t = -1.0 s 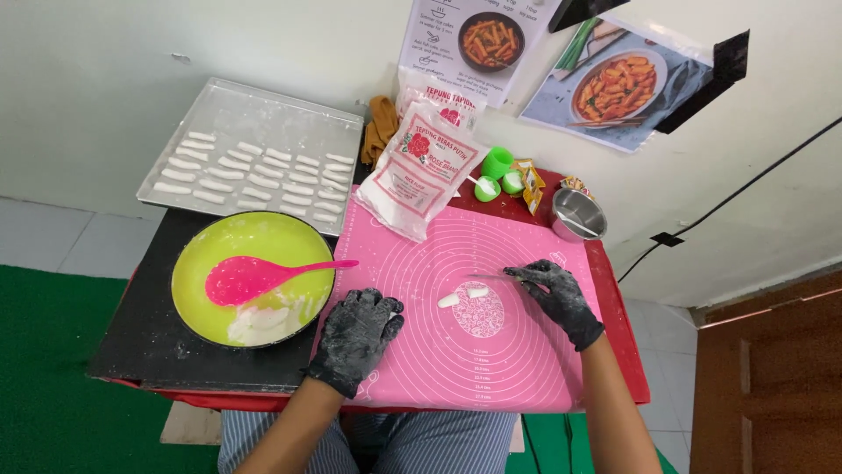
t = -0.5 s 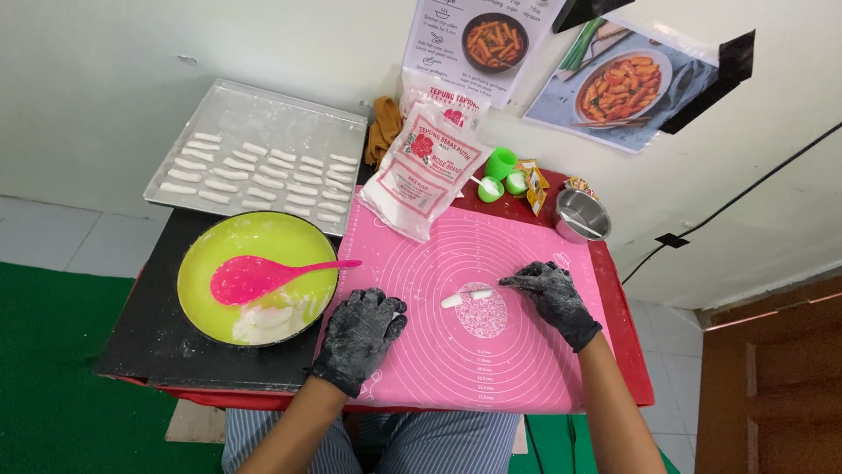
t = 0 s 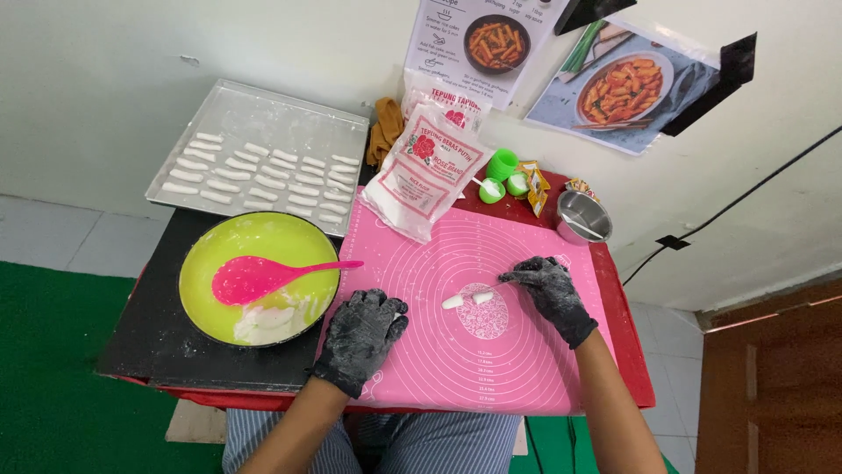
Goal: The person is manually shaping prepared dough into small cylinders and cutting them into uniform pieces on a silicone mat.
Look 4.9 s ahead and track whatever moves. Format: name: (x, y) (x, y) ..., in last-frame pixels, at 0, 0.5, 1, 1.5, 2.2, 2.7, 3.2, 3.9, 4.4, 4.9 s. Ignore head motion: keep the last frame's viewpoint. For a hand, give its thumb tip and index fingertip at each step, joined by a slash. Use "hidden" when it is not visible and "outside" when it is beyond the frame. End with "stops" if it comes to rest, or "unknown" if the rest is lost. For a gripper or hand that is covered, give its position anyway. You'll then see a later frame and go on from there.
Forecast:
knife with green handle: (509, 280) (506, 280) (504, 278) (506, 270) (536, 274) (536, 282) stops
right hand: (518, 281)/(502, 277) (517, 278)/(503, 271) (514, 273)/(504, 270) (516, 272)/(502, 268) (546, 285)/(537, 272) (484, 308)/(467, 294) (482, 310)/(471, 297) (481, 314)/(473, 297) (481, 315)/(474, 299) (489, 321)/(477, 302)

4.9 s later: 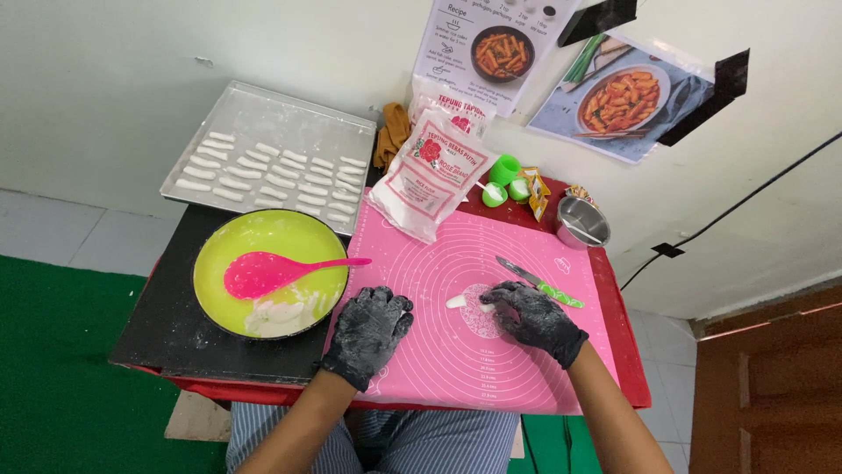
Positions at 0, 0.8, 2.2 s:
small white dough cylinder: (487, 307) (485, 309) (492, 329)
right hand: (492, 319)/(482, 300) (487, 321)/(480, 303) (492, 336)/(487, 321)

